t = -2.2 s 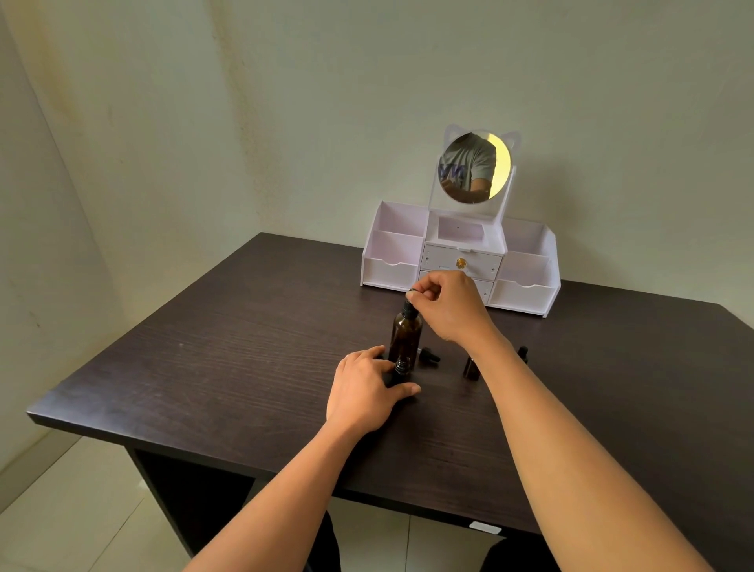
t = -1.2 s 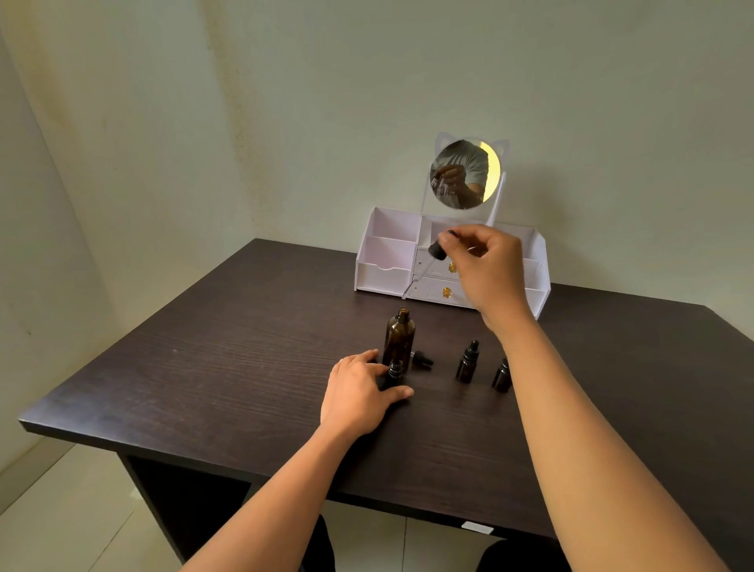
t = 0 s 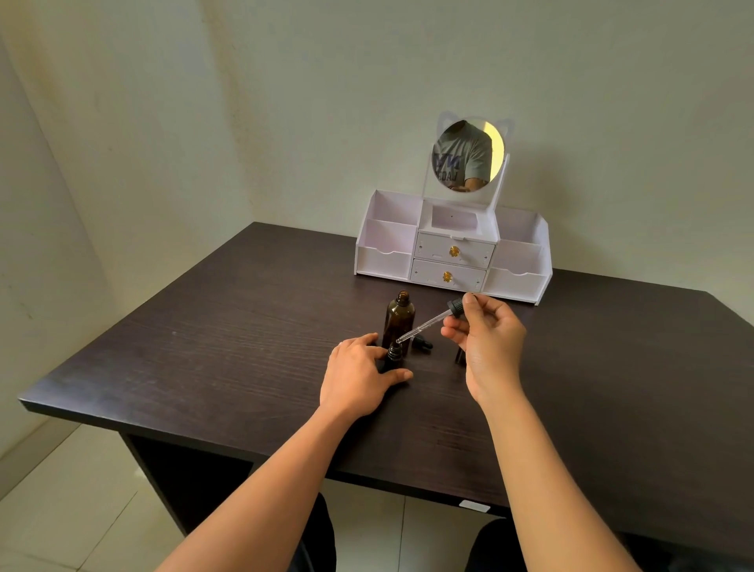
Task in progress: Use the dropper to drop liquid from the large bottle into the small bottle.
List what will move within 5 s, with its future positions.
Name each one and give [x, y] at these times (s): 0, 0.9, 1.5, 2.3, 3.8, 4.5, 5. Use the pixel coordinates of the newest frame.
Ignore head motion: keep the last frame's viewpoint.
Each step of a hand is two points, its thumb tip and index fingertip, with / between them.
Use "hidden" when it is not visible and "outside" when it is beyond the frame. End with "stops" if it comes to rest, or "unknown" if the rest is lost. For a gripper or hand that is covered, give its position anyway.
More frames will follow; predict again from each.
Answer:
large glass dropper with black cap: [448, 313] [444, 311] [419, 307] [412, 310] [401, 297] stops
right hand: [467, 298]/[467, 298] [459, 296]/[458, 296] [416, 297]/[426, 283] [407, 297]/[415, 289] [403, 278]/[404, 278] stops

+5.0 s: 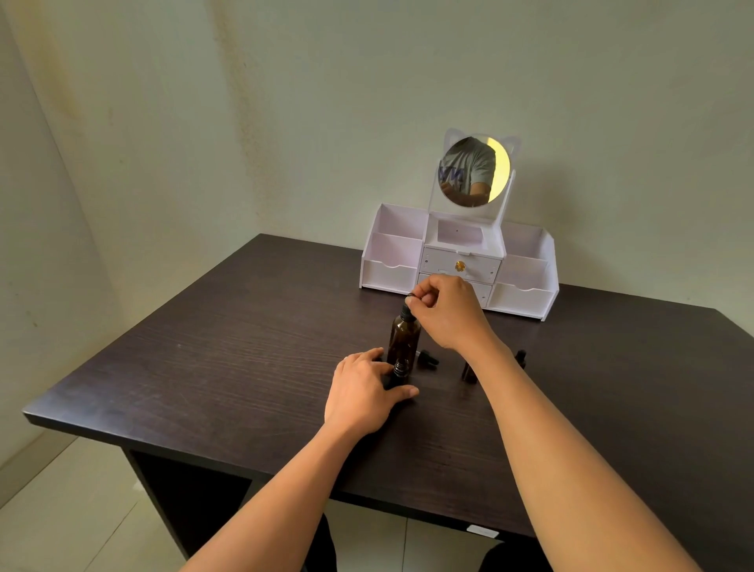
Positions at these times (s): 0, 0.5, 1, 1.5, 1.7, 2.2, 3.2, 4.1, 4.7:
large glass dropper with black cap: [408, 311] [408, 312] [408, 313] [424, 276] [460, 256] [462, 321] [448, 324] [425, 327] [422, 324]
right hand: [409, 296]/[410, 299] [410, 297]/[411, 299] [410, 296]/[413, 300] [429, 258]/[432, 259] [475, 240]/[473, 243] [479, 308]/[478, 306] [461, 308]/[460, 309] [424, 316]/[429, 302] [422, 309]/[428, 296]

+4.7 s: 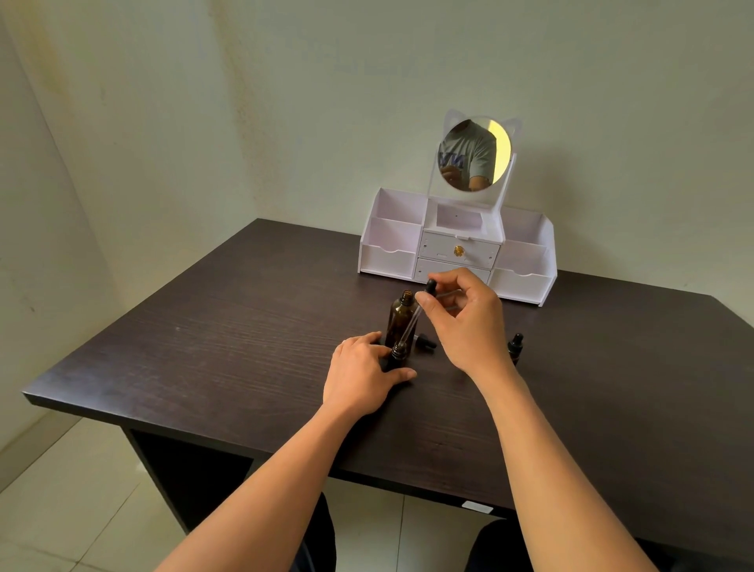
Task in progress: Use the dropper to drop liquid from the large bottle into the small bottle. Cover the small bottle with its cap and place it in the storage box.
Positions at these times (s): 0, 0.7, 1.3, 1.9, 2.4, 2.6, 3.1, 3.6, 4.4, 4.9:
large glass dropper with black cap: [421, 305] [421, 248] [408, 293] stops
small black dropper cap: [425, 343] [425, 343] [420, 340] [440, 299] [405, 330] [400, 341] [401, 340] [400, 341] hidden hidden
left hand: [414, 367]/[393, 348] [414, 367]/[394, 349] [413, 367]/[397, 349] [414, 369]/[393, 349] [413, 368]/[395, 351] [414, 368]/[395, 357] [414, 368]/[396, 352] [413, 366]/[395, 351] [394, 364]/[397, 347] [411, 376]/[394, 348]
right hand: [421, 292]/[427, 279] [419, 241]/[428, 222] [423, 343]/[425, 324] [445, 291]/[440, 284] [402, 319]/[395, 315] [395, 331]/[399, 332] [404, 322]/[399, 317] [403, 321]/[396, 312] [390, 329]/[405, 326] [401, 328]/[419, 331]

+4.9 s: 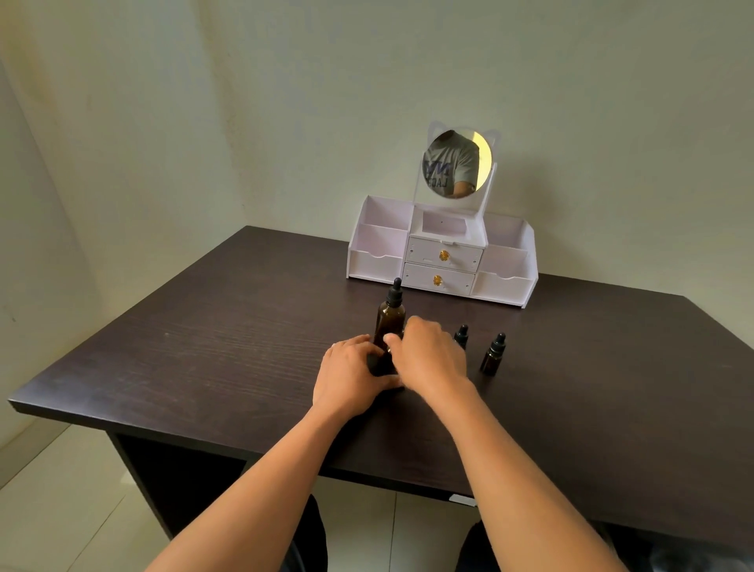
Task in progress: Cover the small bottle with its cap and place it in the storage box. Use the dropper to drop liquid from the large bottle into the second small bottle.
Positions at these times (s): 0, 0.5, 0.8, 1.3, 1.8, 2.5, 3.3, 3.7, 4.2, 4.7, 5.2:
small amber bottle: [384, 363] [469, 226] [465, 210] [460, 233] [464, 234] stops
small black dropper cap: hidden [479, 210] [473, 197] [462, 225] stops
small amber bottle: [458, 346] [458, 346] [458, 346] [458, 346] [458, 346] [456, 353] [382, 360] stops
small black dropper cap: [462, 334] [462, 334] [462, 334] [462, 334] [462, 334] [462, 333] [386, 339] [383, 336] [386, 333] [422, 341] [419, 344]
left hand: [399, 377]/[382, 350] [408, 357]/[367, 325] [407, 357]/[373, 336] [408, 354]/[372, 329] [408, 353]/[371, 328] [408, 355]/[371, 330] [395, 367]/[380, 353] stops
right hand: [388, 329]/[405, 332] [484, 206]/[478, 206] [482, 193]/[477, 189] [473, 232]/[465, 220] [483, 230]/[468, 217] [451, 338]/[453, 325] [376, 338]/[393, 334] [369, 336]/[381, 324] [393, 326]/[382, 320] [431, 346]/[430, 339] [427, 320]/[428, 310]

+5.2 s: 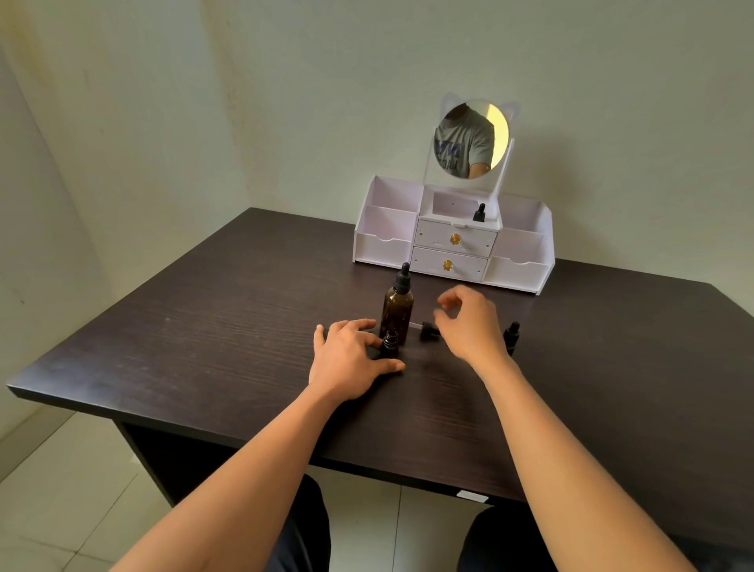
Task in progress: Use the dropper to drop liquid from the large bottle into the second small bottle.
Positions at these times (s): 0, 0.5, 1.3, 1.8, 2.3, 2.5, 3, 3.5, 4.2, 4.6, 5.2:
large glass dropper with black cap: [403, 282] [402, 282] [401, 283] [403, 283] [402, 284] [402, 285] [403, 283] [404, 283] [403, 283] [403, 284] [426, 237]
right hand: [437, 307]/[438, 297] [406, 265]/[402, 260] [403, 269]/[402, 266] [406, 265]/[404, 265] [401, 269]/[402, 268] [400, 270]/[402, 266] [406, 266]/[406, 265] [405, 267]/[405, 268] [403, 268]/[405, 269] [403, 268]/[403, 271] [431, 217]/[431, 220]

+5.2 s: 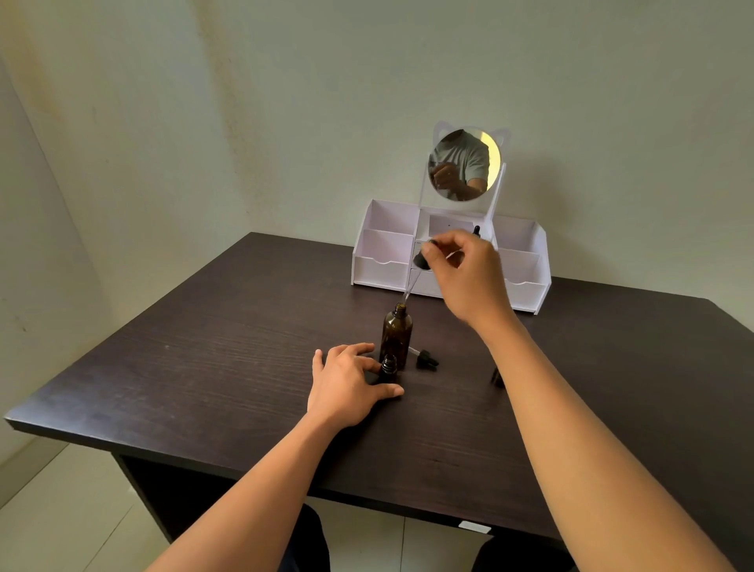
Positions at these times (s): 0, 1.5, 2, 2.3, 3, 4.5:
large glass dropper with black cap: [421, 263] [436, 319] [431, 317] [412, 322] [414, 299] [400, 307]
right hand: [425, 243]/[426, 246] [450, 303]/[448, 306] [442, 299]/[444, 303] [411, 311]/[417, 307] [411, 290]/[420, 276] [397, 291]/[397, 286]

